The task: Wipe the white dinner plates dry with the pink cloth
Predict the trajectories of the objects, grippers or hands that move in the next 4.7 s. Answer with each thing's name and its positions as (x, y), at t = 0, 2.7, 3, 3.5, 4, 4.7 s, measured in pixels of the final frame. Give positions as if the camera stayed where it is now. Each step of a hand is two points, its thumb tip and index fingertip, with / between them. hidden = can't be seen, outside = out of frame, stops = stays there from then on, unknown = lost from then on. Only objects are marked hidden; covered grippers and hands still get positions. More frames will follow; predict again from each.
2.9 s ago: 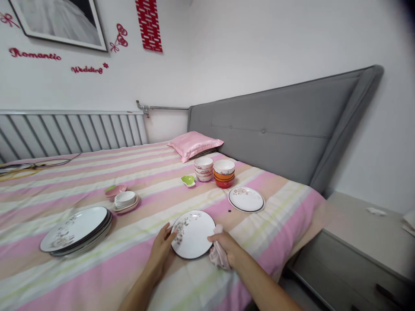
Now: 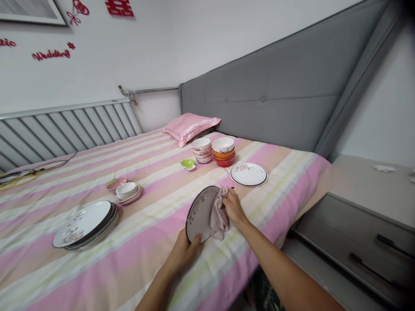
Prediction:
white floral dinner plate: (204, 213) hidden (207, 222) (204, 219) (204, 216) (201, 212)
pink cloth: (219, 215) (201, 240) (205, 229) (214, 220) (216, 221) (216, 226)
right hand: (222, 198)/(218, 190) (192, 216)/(193, 217) (204, 199)/(202, 204) (225, 189)/(217, 194) (225, 192)/(218, 197) (217, 198)/(218, 201)

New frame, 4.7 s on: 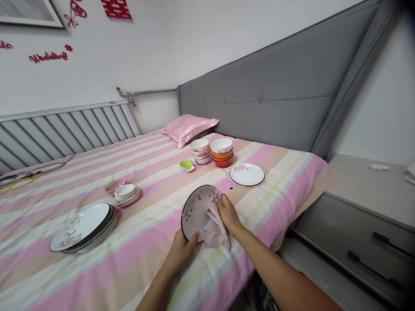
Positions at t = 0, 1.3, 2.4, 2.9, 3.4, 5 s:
white floral dinner plate: (200, 213) (197, 220) (196, 221) (197, 222) (195, 228) (193, 228)
pink cloth: (215, 226) (227, 203) (153, 214) (192, 219) (202, 221) (186, 221)
left hand: (198, 231)/(199, 223) (185, 223)/(182, 223) (164, 218)/(161, 219) (192, 239)/(197, 219) (202, 241)/(207, 221) (194, 235)/(194, 220)
right hand: (216, 198)/(217, 202) (235, 188)/(232, 180) (214, 206)/(212, 197) (213, 217)/(209, 216) (211, 233)/(204, 232) (209, 208)/(204, 221)

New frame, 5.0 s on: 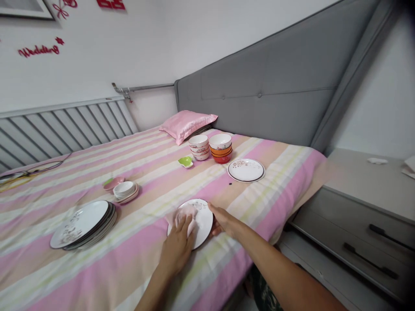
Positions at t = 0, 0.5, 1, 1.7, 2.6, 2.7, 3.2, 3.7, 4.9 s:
pink cloth: (185, 217) (202, 222) (177, 215) (203, 222) (178, 215) (184, 216) (202, 222) (185, 216) (191, 218)
left hand: (193, 230)/(192, 216) (208, 240)/(210, 218) (188, 227)/(184, 213) (212, 244)/(212, 220) (190, 227)/(184, 214) (193, 229)/(188, 214) (206, 238)/(207, 218) (193, 230)/(188, 215) (197, 232)/(198, 216)

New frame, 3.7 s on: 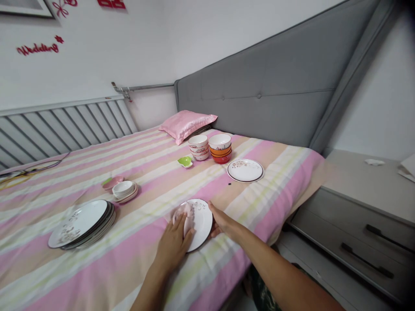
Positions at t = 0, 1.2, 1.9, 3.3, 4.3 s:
left hand: (192, 230)/(187, 215) (197, 232)/(198, 216) (193, 231)/(192, 214) (190, 230)/(190, 215) (190, 230)/(189, 216)

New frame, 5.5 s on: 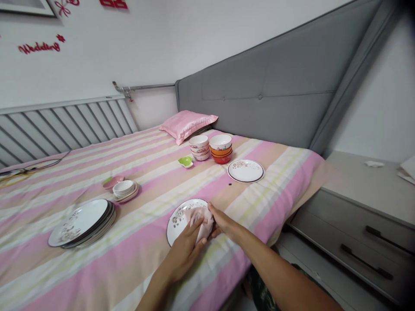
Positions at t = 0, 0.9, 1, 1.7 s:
pink cloth: (202, 221) (186, 215) (188, 217) (200, 221)
left hand: (206, 240)/(208, 220) (193, 231)/(192, 215) (197, 232)/(195, 215) (205, 238)/(206, 220)

